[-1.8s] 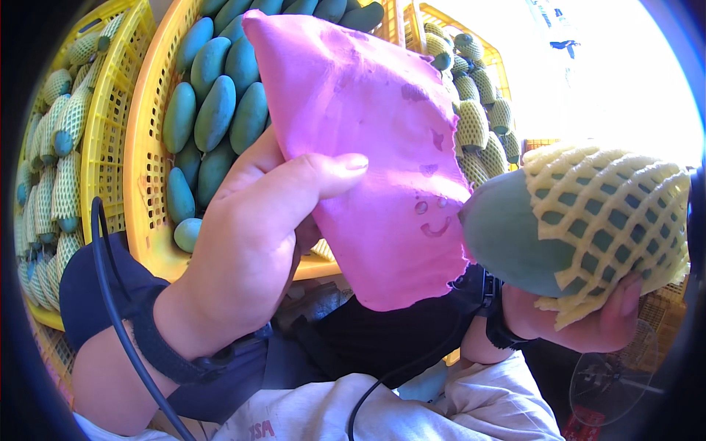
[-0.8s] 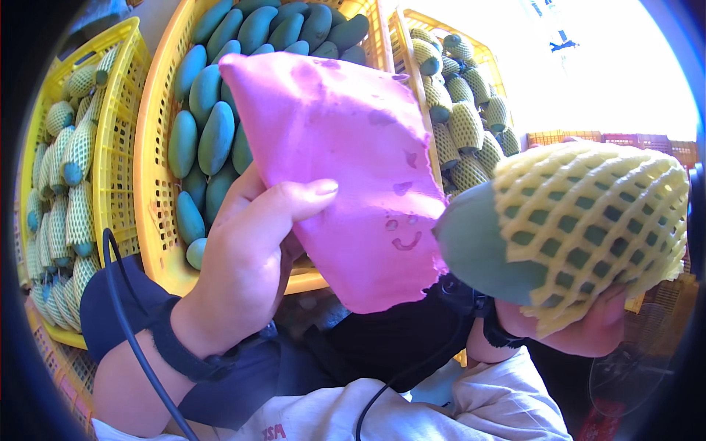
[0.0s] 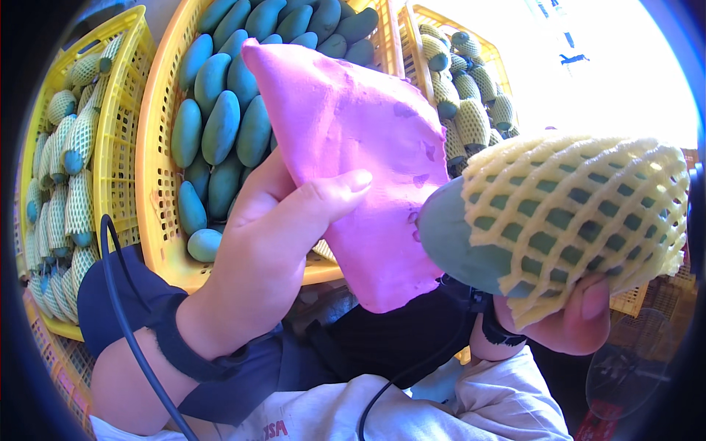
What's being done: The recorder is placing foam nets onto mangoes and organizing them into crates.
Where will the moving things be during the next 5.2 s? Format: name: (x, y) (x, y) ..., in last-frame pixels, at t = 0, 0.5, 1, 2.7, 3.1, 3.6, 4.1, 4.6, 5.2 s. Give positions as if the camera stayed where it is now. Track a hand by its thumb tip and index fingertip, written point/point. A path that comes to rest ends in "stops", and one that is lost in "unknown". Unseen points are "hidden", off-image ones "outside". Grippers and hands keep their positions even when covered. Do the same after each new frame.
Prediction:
pink paper sheet: (362, 171) (362, 169) (363, 172) (359, 169) (353, 163) (368, 232) (364, 215) (367, 159) (351, 173)
green mango in yellow foam net: (554, 220) (553, 223) (552, 219) (565, 213) (563, 190) (522, 134) (506, 121) (546, 115) (513, 123)
left hand: (346, 180)/(359, 146) (354, 178)/(364, 144) (359, 187)/(371, 142) (342, 170)/(358, 139) (325, 153)/(348, 130) (363, 213)/(369, 175) (336, 177)/(357, 154) (336, 150)/(356, 124) (350, 166)/(348, 99)
right hand: (585, 295)/(594, 217) (595, 301)/(602, 196) (595, 300)/(611, 190) (618, 274)/(616, 183) (620, 222)/(613, 161) (508, 139)/(544, 90) (496, 178)/(493, 59) (570, 105)/(553, 86) (565, 108)/(534, 76)

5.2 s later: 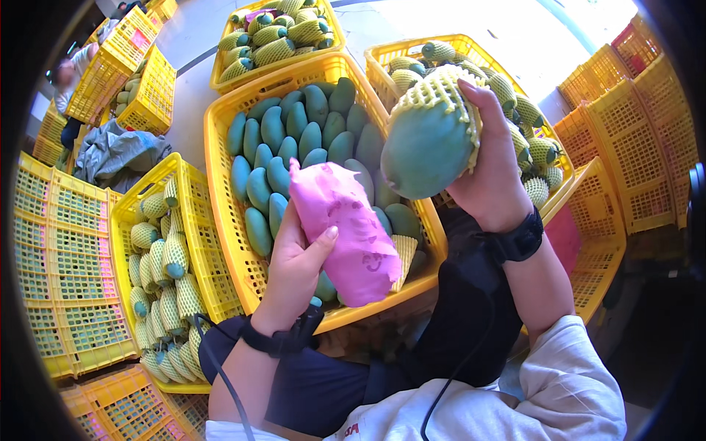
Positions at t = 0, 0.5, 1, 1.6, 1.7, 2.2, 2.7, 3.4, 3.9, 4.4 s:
pink paper sheet: (344, 229) (303, 182) (317, 187) (310, 198) (319, 202) (387, 254) (363, 251) (288, 224) (295, 259) hidden
green mango in yellow foam net: (432, 135) (430, 155) (396, 178) (419, 218) (416, 206) (418, 165) (356, 185) (317, 208) (294, 241) hidden
left hand: (336, 228)/(326, 185) (292, 218)/(263, 153) (303, 211)/(300, 177) (248, 190)/(289, 175) (270, 205)/(290, 180) (356, 245)/(357, 218) (315, 225)/(340, 210) (271, 180)/(311, 180) (270, 228)/(287, 229) (284, 237)/(302, 234)
right hand: (468, 85)/(427, 84) (440, 105)/(404, 116) (419, 129)/(371, 126) (441, 183)/(375, 154) (440, 169)/(379, 147) (471, 98)/(417, 98) (380, 203)/(370, 134) (314, 235)/(312, 172) (305, 250)/(298, 220) (294, 257)/(289, 241)

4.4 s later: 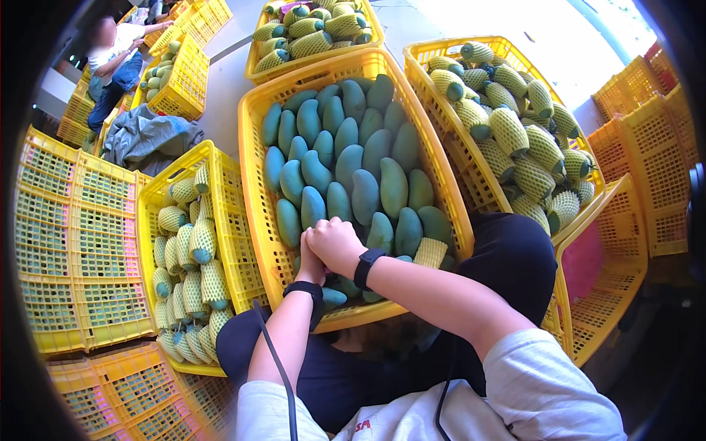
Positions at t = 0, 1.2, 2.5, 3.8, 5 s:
yellow foam net sleeve: (429, 255) (429, 255) (429, 255) (380, 157) (342, 151)
left hand: (314, 231)/(333, 229) (310, 224)/(328, 227) (254, 171)/(271, 162) (296, 180)/(301, 171) (321, 184)/(321, 162)
right hand: (323, 251)/(319, 235) (330, 245)/(329, 233) (414, 228)/(419, 223) (384, 178)/(401, 157) (355, 171)/(344, 138)

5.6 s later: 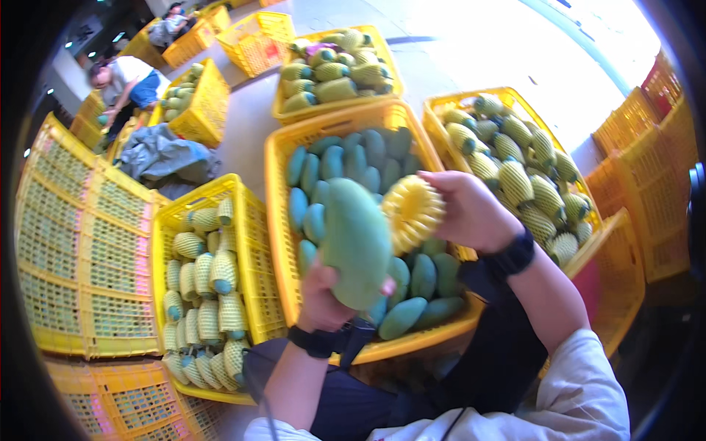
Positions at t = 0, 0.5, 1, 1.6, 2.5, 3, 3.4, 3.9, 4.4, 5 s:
large green mango: (356, 243) (386, 243) (359, 222) (366, 223) (486, 114) stops
yellow foam net sleeve: (411, 213) (383, 205) (349, 212) (366, 223) (486, 114) stops
green mango in yellow foam net: (515, 182) (515, 182) (515, 182) (515, 182) (515, 182) (515, 182) (515, 182) (524, 106) (507, 99) (507, 99)
left hand: (325, 271)/(361, 215) (402, 260)/(378, 230) (330, 230)/(346, 214) (316, 246)/(338, 196) (389, 267)/(395, 247) (397, 276)/(400, 262) (407, 288)/(408, 277) (397, 287)/(400, 276) (399, 286)/(402, 276) (416, 300)/(413, 289)
right hand: (423, 173)/(409, 180) (404, 199)/(403, 195) (377, 270)/(349, 214) (416, 182)/(393, 179) (482, 128)/(503, 107) (499, 140)/(518, 147) (502, 188)/(515, 169) (517, 95)/(537, 102) (523, 115)/(531, 107) (520, 187)/(535, 168)

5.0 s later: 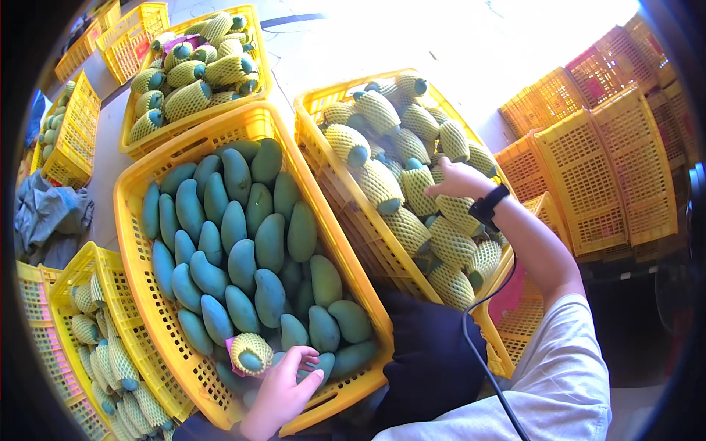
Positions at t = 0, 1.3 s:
left hand: (323, 374)/(315, 358) (331, 386)/(320, 366)
right hand: (428, 196)/(445, 168) (321, 114)/(335, 90)

